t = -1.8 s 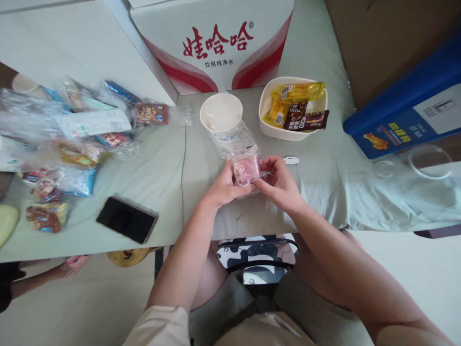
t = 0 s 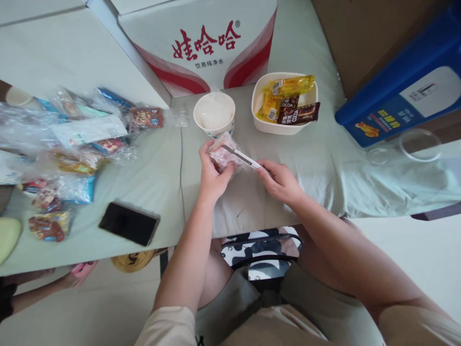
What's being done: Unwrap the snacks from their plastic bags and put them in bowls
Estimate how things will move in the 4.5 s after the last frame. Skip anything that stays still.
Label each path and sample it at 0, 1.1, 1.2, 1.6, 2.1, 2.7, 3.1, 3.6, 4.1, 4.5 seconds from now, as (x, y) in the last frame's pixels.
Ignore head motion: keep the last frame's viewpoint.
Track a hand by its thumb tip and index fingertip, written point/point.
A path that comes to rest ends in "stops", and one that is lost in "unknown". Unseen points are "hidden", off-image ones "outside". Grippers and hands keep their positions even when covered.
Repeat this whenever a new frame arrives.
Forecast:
pink snack packet: (226, 154) (230, 173) (238, 167) (241, 169) (242, 167) (251, 168) (249, 167) (273, 162) (271, 100) (271, 100)
clear plastic wrap: (226, 156) (230, 172) (235, 168) (241, 179) (240, 183) (249, 176) (242, 177) (188, 169) (203, 180) (230, 195)
white craft knife: (245, 159) (264, 154) stops
left hand: (239, 160)/(216, 140) (206, 163)/(205, 160) (200, 163)/(197, 156) (236, 185)/(242, 189) (247, 180)/(239, 166) (238, 162)/(232, 167) (209, 154)/(215, 161) (159, 153)/(163, 159) (177, 152)/(183, 157) (206, 163)/(222, 164)
right hand: (255, 169)/(252, 173) (268, 168)/(267, 170) (287, 158)/(284, 158) (263, 174)/(261, 159) (253, 178)/(253, 183) (256, 172)/(254, 168) (257, 161)/(249, 166) (268, 175)/(268, 160) (274, 116)/(276, 124) (238, 185)/(243, 159)

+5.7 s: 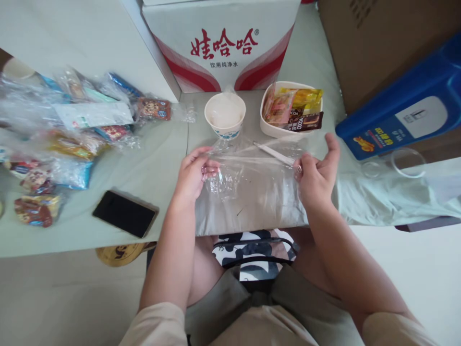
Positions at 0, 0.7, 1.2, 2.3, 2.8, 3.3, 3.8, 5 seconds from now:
clear plastic wrap: (249, 173) (251, 172) (246, 171) (247, 184) (249, 200) (253, 199) (243, 181) (245, 175)
left hand: (211, 154)/(211, 149) (216, 155)/(217, 146) (208, 153)/(208, 150) (225, 160)/(222, 170) (231, 163)/(226, 173) (209, 149)/(216, 146) (250, 176)/(248, 171) (237, 171)/(232, 151)
right hand: (302, 152)/(322, 134) (290, 162)/(293, 149) (288, 162)/(285, 164) (274, 169)/(271, 170) (246, 198)/(251, 201) (249, 189)/(252, 196) (255, 175)/(251, 174) (256, 176)/(254, 172)

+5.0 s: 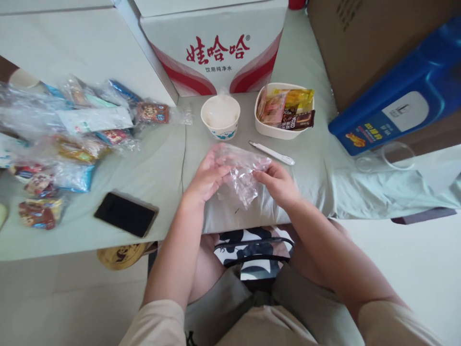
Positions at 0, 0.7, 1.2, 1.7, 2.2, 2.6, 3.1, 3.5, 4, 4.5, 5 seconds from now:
clear plastic wrap: (241, 173) (229, 178) (232, 173) (231, 183) (234, 180) (236, 182) (236, 186) (233, 178) (237, 185) (240, 185) (235, 186)
left hand: (234, 169)/(228, 150) (208, 166)/(206, 162) (222, 176)/(216, 176) (238, 185)/(234, 166) (231, 175)/(230, 173) (238, 175)/(236, 166) (236, 171)/(240, 165) (227, 164)/(230, 159) (223, 161)/(227, 159) (235, 169)/(233, 174) (232, 165)/(228, 173)
right hand: (252, 173)/(251, 170) (260, 164)/(257, 171) (249, 181)/(245, 174) (235, 191)/(228, 173) (241, 182)/(241, 176) (242, 184)/(234, 176) (241, 194)/(238, 191) (242, 186)/(235, 179) (240, 186)/(248, 186) (250, 171)/(257, 178) (241, 184)/(243, 182)

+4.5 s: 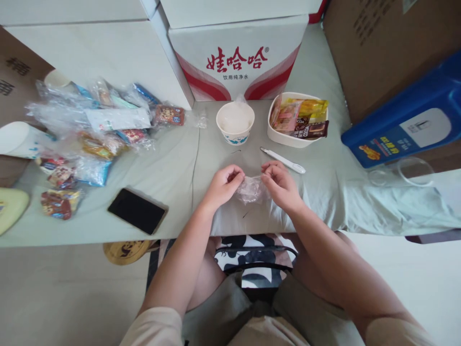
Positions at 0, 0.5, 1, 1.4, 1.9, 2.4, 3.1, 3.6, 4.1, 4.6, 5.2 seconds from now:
clear plastic wrap: (251, 189) (245, 190) (244, 187) (244, 186) (253, 180) (255, 167) (266, 173) (282, 169) (239, 108) (245, 107) (253, 105)
brown snack packet: (169, 116) (169, 116) (169, 116) (169, 116) (169, 116) (169, 116) (169, 116) (169, 116) (169, 116) (169, 116) (177, 123)
clear plastic wrap: (179, 117) (179, 117) (179, 117) (179, 117) (179, 117) (179, 117) (179, 117) (179, 117) (179, 117) (179, 117) (190, 136)
left hand: (247, 173)/(243, 178) (244, 169)/(239, 177) (240, 169)/(236, 176) (240, 167)/(235, 174) (253, 180)/(240, 171) (252, 168)/(243, 163) (243, 164)/(244, 165) (241, 172)/(244, 176) (234, 173)/(237, 177) (221, 174)/(223, 178) (228, 174)/(235, 178)
right hand: (261, 176)/(268, 183) (252, 188)/(253, 187) (250, 189)/(259, 193) (251, 187)/(262, 187) (265, 174)/(268, 166) (264, 173)/(264, 168) (265, 173)/(274, 172) (280, 166)/(289, 167) (237, 118)/(235, 115) (191, 99)/(195, 102) (176, 134)/(182, 131)

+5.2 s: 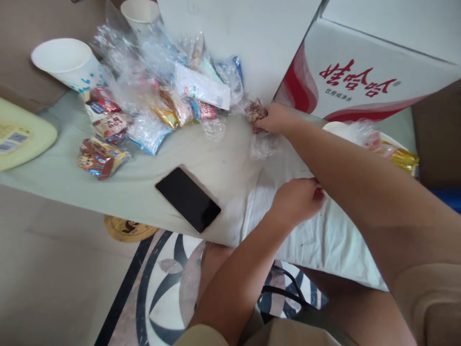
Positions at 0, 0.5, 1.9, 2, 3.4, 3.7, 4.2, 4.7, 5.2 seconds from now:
brown snack packet: (256, 113) (398, 211) (345, 206) (340, 204) (337, 200) (334, 203) (332, 205) stops
clear plastic wrap: (260, 132) (377, 215) (343, 207) (339, 204) (334, 200) (331, 202) (329, 204) stops
left hand: (317, 193)/(321, 200) (310, 202)/(312, 208) (367, 205)/(345, 196) (361, 199)/(342, 192) (362, 196)/(343, 186) (361, 198)/(341, 189) (360, 201)/(345, 192) (352, 202)/(340, 194) (356, 201)/(342, 195)
right hand: (252, 125)/(263, 125) (373, 209)/(374, 210) (370, 200)/(360, 199) (378, 199)/(365, 198) (350, 209)/(347, 198) (348, 213)/(343, 200) (343, 213)/(337, 202) (340, 214)/(334, 204) (342, 215)/(339, 197)

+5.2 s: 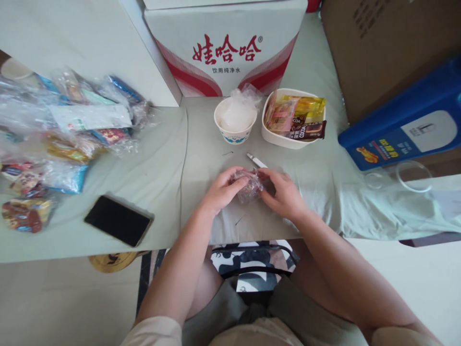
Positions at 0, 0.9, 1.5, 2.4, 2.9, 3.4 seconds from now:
brown snack packet: (248, 185) (245, 174) (263, 179) (245, 170) (251, 170) (266, 166)
clear plastic wrap: (249, 185) (256, 184) (261, 195) (259, 168) (252, 183) (260, 172)
left hand: (252, 176)/(250, 173) (234, 168)/(246, 160) (253, 171)/(245, 167) (256, 179)/(244, 167) (244, 169)/(246, 164) (260, 180)/(257, 170)
right hand: (263, 190)/(254, 174) (273, 188)/(277, 194) (256, 183)/(261, 165) (252, 184)/(256, 172) (266, 183)/(261, 179) (258, 179)/(279, 148)

